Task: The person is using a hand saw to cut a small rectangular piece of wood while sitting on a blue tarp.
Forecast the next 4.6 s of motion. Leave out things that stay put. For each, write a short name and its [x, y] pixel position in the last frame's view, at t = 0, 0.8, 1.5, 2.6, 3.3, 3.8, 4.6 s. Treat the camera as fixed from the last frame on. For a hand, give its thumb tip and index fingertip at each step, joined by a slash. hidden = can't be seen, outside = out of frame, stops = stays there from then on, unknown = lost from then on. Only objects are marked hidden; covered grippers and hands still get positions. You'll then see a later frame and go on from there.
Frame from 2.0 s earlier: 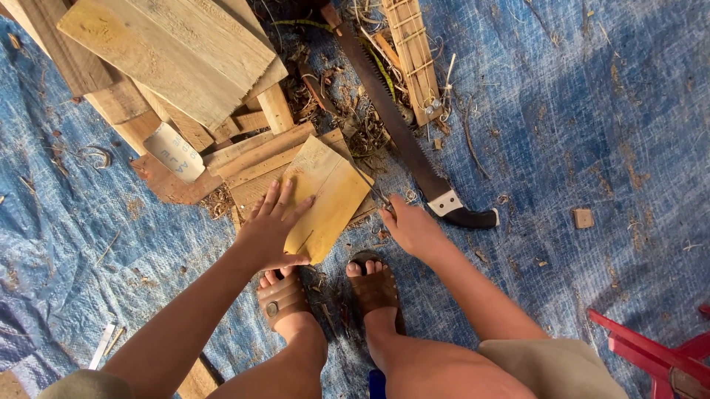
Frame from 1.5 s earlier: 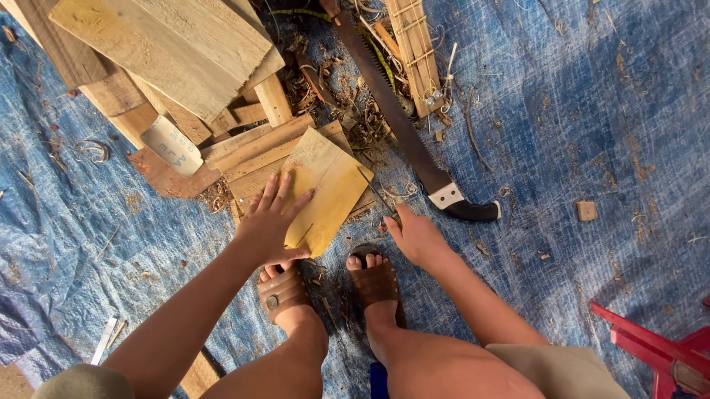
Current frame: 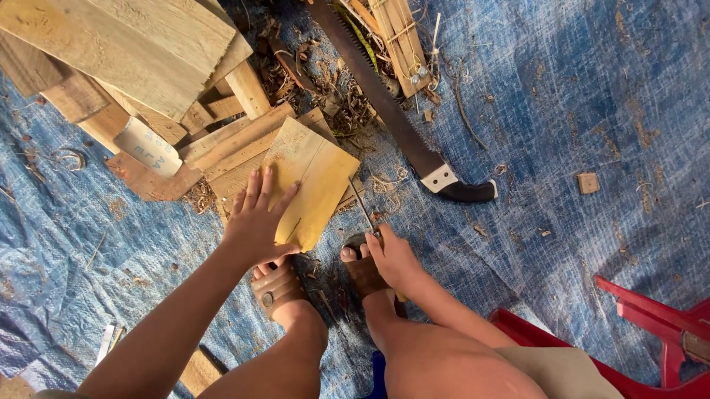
metal file with wooden handle: [376, 233] [382, 210] [383, 210] [381, 231] [379, 238] [381, 211] [383, 237]
right hand: [371, 234]/[373, 236] [377, 209]/[380, 209] [374, 210]/[381, 209] [376, 231]/[380, 234] [373, 238]/[378, 240] [377, 213]/[383, 211] [377, 240]/[385, 237]

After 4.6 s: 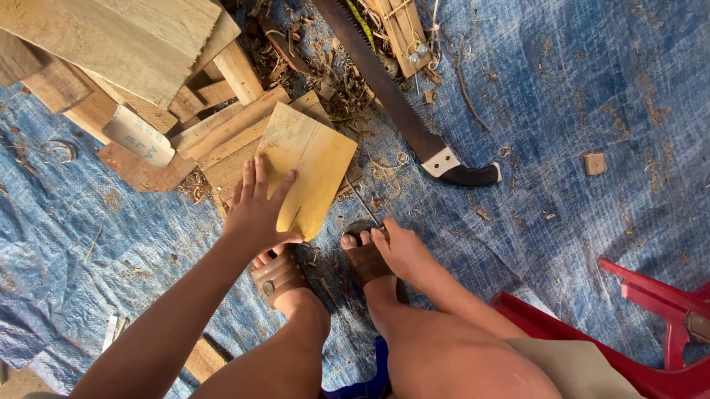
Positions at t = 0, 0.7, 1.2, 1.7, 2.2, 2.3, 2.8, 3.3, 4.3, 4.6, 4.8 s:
small yellowish rectangular wooden board: [301, 168] [300, 169] [296, 173] [307, 179] [320, 161] stops
metal file with wooden handle: [382, 227] [393, 210] [399, 204] [403, 201] [372, 188] [356, 189] [314, 190] [323, 184] [312, 192] [309, 193] [308, 195]
left hand: [301, 242]/[291, 171] [303, 240]/[295, 178] [283, 171]/[241, 142] [280, 176]/[265, 188] [305, 208]/[306, 215] [280, 203]/[281, 207] [264, 195]/[251, 167] [264, 194]/[255, 175] [259, 203]/[259, 174] stops
right hand: [376, 230]/[383, 226] [387, 209]/[386, 207] [393, 202]/[386, 209] [397, 201]/[391, 208] [367, 188]/[367, 187] [349, 190]/[346, 195] [308, 187]/[310, 199] [314, 176]/[318, 185] [304, 188]/[311, 204] [302, 191]/[312, 210] [300, 194]/[310, 213]

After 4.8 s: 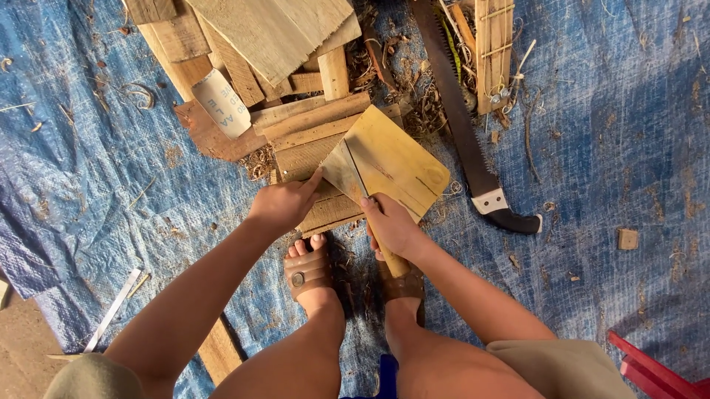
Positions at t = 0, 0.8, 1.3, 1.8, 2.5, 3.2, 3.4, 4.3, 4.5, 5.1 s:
metal file with wooden handle: [369, 202] [369, 203] [367, 204] [365, 205] [361, 211] [362, 223] [360, 224] [376, 233] [380, 232] [392, 239]
right hand: [364, 199]/[365, 219] [365, 199]/[365, 211] [361, 203]/[362, 213] [358, 203]/[361, 219] [355, 208]/[357, 221] [354, 222]/[360, 220] [355, 226]/[364, 218] [373, 237]/[378, 237] [377, 238]/[383, 238] [391, 243]/[398, 243]

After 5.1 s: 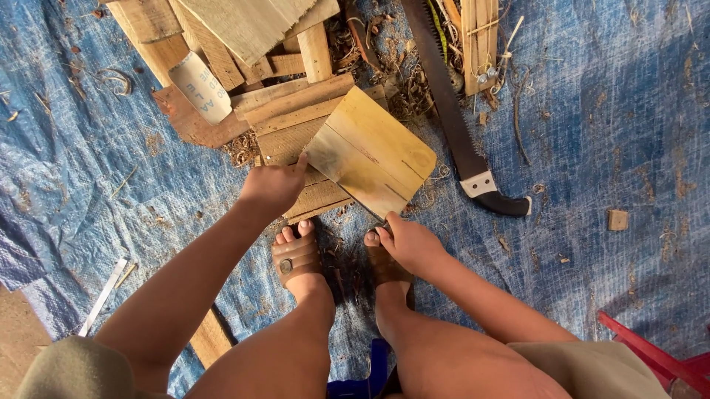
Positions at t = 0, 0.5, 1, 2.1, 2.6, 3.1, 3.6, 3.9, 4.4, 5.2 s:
small yellowish rectangular wooden board: [369, 154] [369, 153] [371, 151] [371, 147] [372, 148] [371, 148] [369, 148] [370, 147] [370, 146] [351, 140]
metal file with wooden handle: [384, 225] [405, 233] [398, 225] [369, 211] [367, 213] [370, 216] [375, 221] [392, 234] [405, 243] [409, 228]
left hand: [293, 180]/[302, 158] [292, 179]/[302, 157] [291, 178]/[304, 155] [294, 178]/[303, 154] [295, 178]/[303, 156] [294, 179]/[302, 157] [293, 178]/[300, 157] [294, 177]/[301, 156] [294, 176]/[298, 159] [291, 154]/[276, 155]
right hand: [383, 229]/[390, 230] [405, 237]/[416, 237] [396, 232]/[405, 231] [364, 215]/[366, 218] [365, 215]/[365, 220] [367, 218]/[369, 222] [371, 223]/[375, 224] [391, 238]/[395, 240] [404, 250]/[410, 249] [407, 234]/[409, 233]

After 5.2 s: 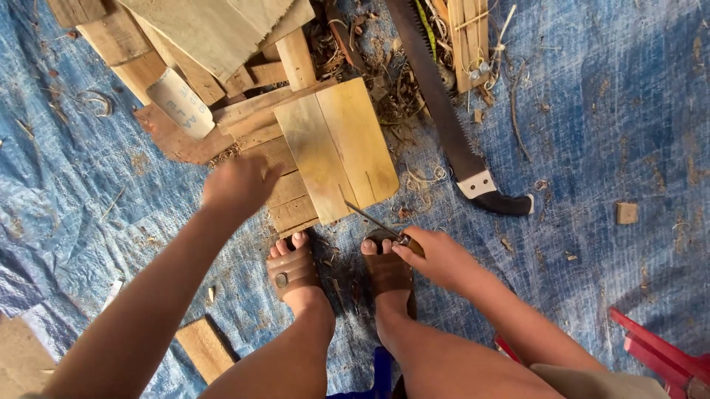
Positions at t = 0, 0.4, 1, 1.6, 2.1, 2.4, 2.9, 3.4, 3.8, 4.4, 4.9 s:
metal file with wooden handle: [402, 238] [383, 219] [353, 186] [347, 189] [346, 193] [342, 191] [341, 194] [342, 196] stops
left hand: [277, 168]/[262, 169] [332, 225]/[332, 230] [317, 226]/[313, 217] [327, 234]/[341, 215] [307, 234]/[320, 213] [309, 236]/[320, 214] [308, 235]/[319, 213] [307, 234]/[319, 213] [308, 235]/[319, 212] [311, 230]/[316, 208] [313, 227]/[315, 207]
right hand: [400, 246]/[403, 243] [377, 227]/[382, 220] [343, 191]/[352, 186] [337, 195]/[346, 195] [335, 199]/[345, 202] [333, 196]/[342, 197] [332, 199]/[341, 201] [332, 201]/[342, 204] [333, 202]/[341, 206] [335, 205]/[343, 211] [335, 205]/[343, 216]

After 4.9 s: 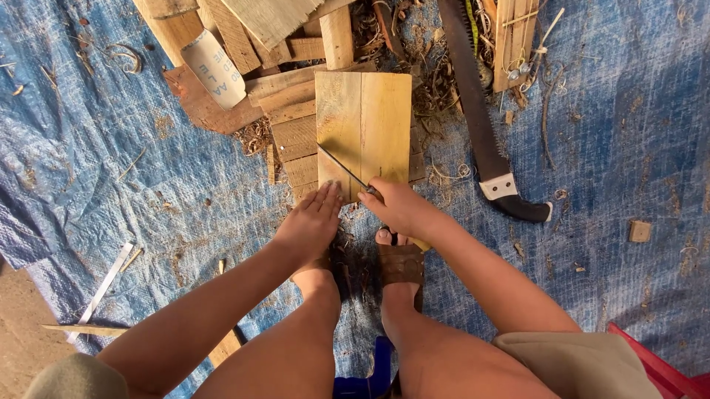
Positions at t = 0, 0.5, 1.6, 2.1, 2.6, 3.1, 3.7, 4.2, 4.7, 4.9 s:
metal file with wooden handle: [369, 190] [370, 189] [382, 196] [390, 198] [410, 196] [432, 190] [440, 183] [452, 175] [488, 140] [525, 112]
right hand: [365, 194]/[370, 205] [365, 195]/[373, 209] [380, 198]/[384, 203] [389, 202]/[393, 202] [412, 199]/[422, 201] [433, 194]/[444, 194] [442, 184]/[445, 183] [455, 179]/[450, 169] [484, 147]/[503, 140] [528, 121]/[545, 113]

